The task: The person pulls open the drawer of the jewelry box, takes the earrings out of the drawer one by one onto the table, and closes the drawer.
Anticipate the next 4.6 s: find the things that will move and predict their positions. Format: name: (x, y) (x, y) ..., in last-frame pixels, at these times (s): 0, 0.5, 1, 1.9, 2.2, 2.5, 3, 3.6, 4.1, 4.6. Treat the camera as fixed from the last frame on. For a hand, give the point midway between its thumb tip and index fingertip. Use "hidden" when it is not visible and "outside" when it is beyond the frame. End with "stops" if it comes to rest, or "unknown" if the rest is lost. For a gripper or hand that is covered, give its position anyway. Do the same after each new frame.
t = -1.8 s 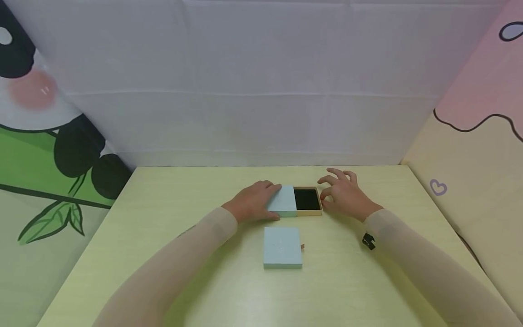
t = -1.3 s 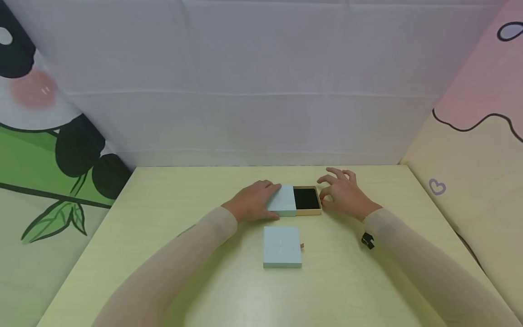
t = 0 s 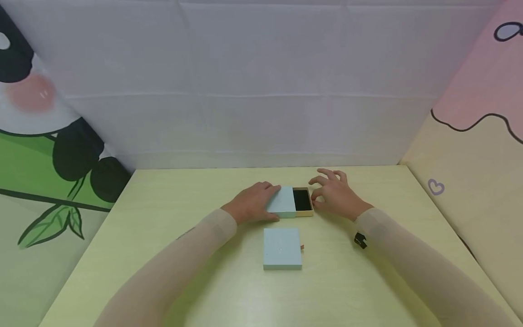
right hand: (306, 202) (301, 203) (296, 203) (289, 203) (289, 203) (289, 203) (289, 202) (297, 203) (299, 213) (296, 232)

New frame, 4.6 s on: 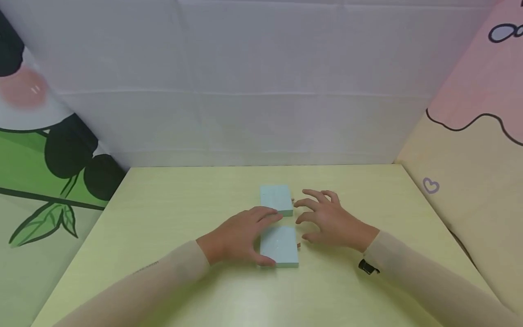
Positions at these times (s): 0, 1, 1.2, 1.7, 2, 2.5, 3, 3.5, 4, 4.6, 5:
tan drawer with black lining of a light blue jewelry box: hidden hidden hidden hidden (299, 245) (301, 246) (303, 247) (304, 247) (308, 246) (312, 245) (320, 240)
right hand: (294, 230) (292, 246) (292, 245) (293, 244) (295, 245) (299, 245) (303, 245) (306, 245) (312, 244) (319, 243) (325, 240)

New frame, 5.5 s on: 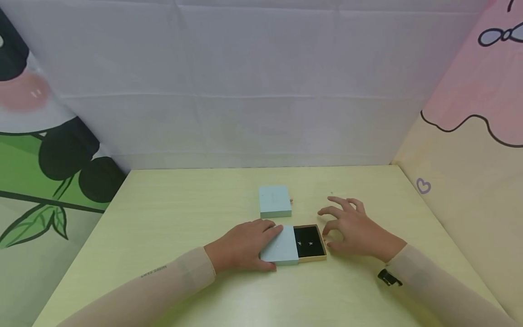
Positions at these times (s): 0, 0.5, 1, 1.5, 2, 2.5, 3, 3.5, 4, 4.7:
small silver stud earring: (311, 243) (311, 243) (311, 243) (311, 243) (311, 243) (291, 271) (288, 271) (295, 267) (295, 266) (297, 262)
left hand: (271, 245) (271, 245) (262, 258) stops
right hand: (319, 241) (313, 237) (296, 262) (296, 261) (296, 260) (296, 259) (296, 258) (299, 256) (299, 256) (301, 252)

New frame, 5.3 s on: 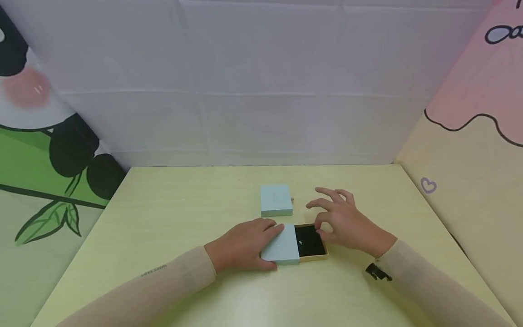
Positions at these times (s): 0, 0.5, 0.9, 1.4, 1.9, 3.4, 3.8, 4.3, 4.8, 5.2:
small silver stud earring: (316, 230) (322, 226) (331, 225) (336, 217) (338, 217) (344, 229) hidden hidden hidden hidden
right hand: (312, 232) (318, 228) (325, 227) (331, 218) (333, 218) (338, 227) (334, 226) (320, 227) (307, 234) (301, 239)

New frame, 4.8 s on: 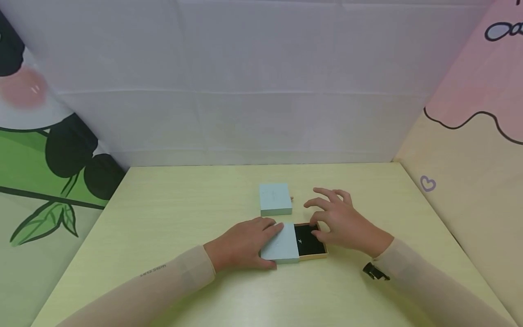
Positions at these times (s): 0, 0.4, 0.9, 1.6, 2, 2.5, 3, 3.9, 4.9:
small silver stud earring: (300, 241) (300, 241) (300, 241) (299, 239) (299, 240) (299, 240) (300, 239) (306, 238) (319, 228)
right hand: (306, 231) (300, 236) (296, 240) (296, 240) (296, 241) (297, 241) (297, 240) (302, 239) (314, 229)

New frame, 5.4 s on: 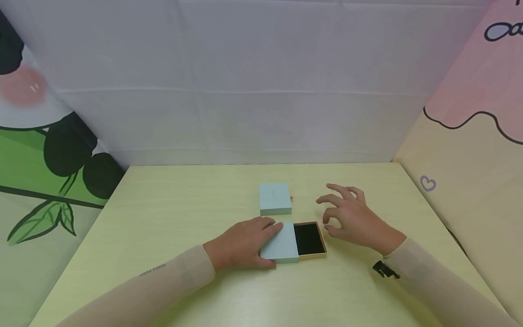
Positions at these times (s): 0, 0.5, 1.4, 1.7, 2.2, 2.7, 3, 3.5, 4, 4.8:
small silver stud earring: (325, 225) (328, 224) (336, 223) (340, 223) (344, 224) (348, 222) (349, 223) (348, 223) (348, 222) hidden
right hand: (320, 227) (322, 226) (330, 225) (333, 225) (337, 224) (341, 224) (341, 224) (341, 224) (340, 224) (324, 232)

